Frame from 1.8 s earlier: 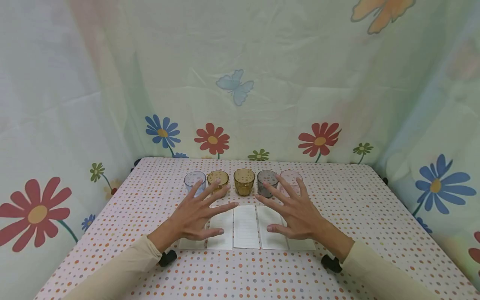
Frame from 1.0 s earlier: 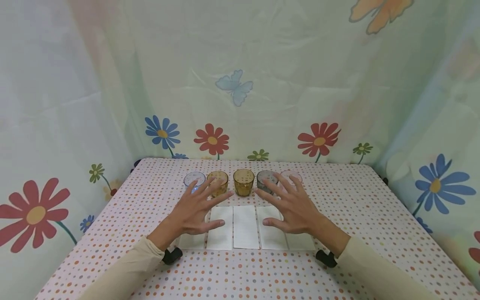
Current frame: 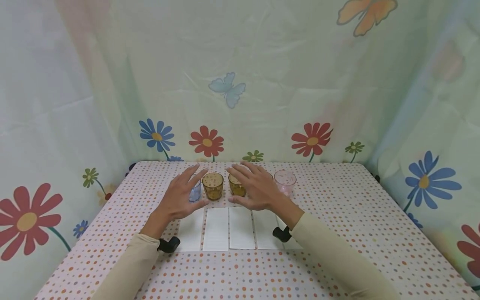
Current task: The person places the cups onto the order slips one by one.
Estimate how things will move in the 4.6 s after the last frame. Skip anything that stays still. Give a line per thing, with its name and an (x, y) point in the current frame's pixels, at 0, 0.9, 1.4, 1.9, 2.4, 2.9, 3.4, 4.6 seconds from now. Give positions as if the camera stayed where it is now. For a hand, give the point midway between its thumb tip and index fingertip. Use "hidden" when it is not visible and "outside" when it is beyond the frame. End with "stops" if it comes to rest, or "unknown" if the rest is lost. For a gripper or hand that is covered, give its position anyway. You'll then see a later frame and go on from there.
blue glass cup: (193, 191) (193, 191) (193, 191) (193, 191) (190, 189) (189, 189) (187, 189) (185, 206)
left hand: (217, 185) (197, 175) (192, 176) (190, 177) (190, 178) (188, 177) (189, 175) (189, 193)
right hand: (239, 184) (212, 182) (201, 183) (198, 181) (200, 183) (199, 183) (196, 184) (196, 201)

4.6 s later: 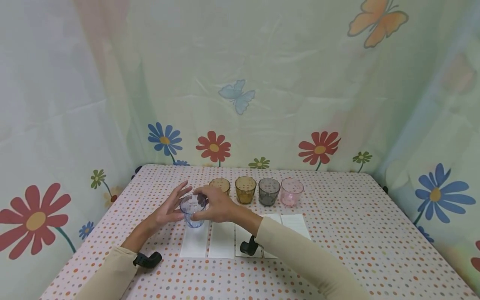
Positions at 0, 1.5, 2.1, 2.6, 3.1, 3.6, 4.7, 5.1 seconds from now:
blue glass cup: (193, 210) (195, 222) stops
left hand: (196, 197) (199, 207) (201, 209) (204, 214) stops
right hand: (202, 206) (204, 217) (210, 199) (222, 187) (226, 183) (228, 184) stops

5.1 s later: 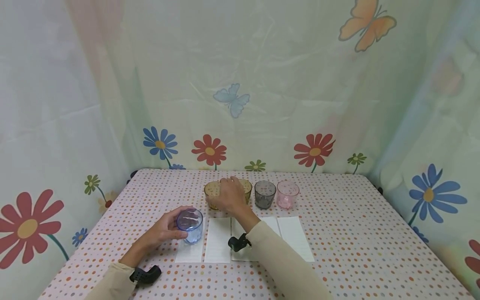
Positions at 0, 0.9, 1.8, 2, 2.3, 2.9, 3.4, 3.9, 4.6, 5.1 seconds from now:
amber glass cup: (213, 195) (214, 193) (217, 200) (218, 202) (219, 203) (220, 214) (218, 223) stops
right hand: (224, 190) (223, 188) (226, 195) (226, 197) (227, 198) (228, 209) (227, 218) (226, 223) (227, 223) (227, 219)

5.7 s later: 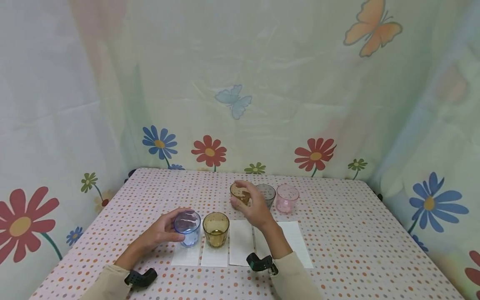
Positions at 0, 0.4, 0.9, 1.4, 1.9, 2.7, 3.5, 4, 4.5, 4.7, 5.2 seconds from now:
amber glass cup: (240, 196) (240, 196) (240, 196) (240, 196) (237, 193) (237, 193) (238, 186) (239, 190) (240, 195) (241, 198) (246, 210)
right hand: (243, 191) (247, 185) (249, 184) (248, 186) (248, 191) (246, 190) (247, 182) (246, 184) (246, 190) (248, 193) (253, 205)

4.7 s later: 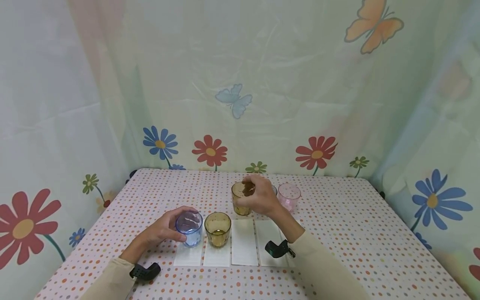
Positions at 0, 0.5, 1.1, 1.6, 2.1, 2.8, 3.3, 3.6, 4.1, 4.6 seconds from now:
amber glass cup: (242, 198) (247, 210) (246, 222) (243, 227) stops
right hand: (249, 193) (254, 205) (252, 218) (250, 224) (250, 227) (249, 223) (250, 223) (250, 223) (251, 211) (255, 205)

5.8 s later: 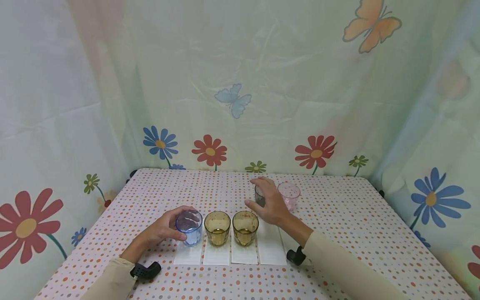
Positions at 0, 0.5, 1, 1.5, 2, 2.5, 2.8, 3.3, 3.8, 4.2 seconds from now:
grey glass cup: (260, 195) (260, 195) (260, 195) (260, 195) (260, 195) (257, 194) (256, 192) (257, 192) (262, 198) (265, 204)
right hand: (259, 191) (262, 185) (266, 183) (265, 189) (266, 190) (265, 189) (261, 188) (262, 186) (266, 192) (267, 200)

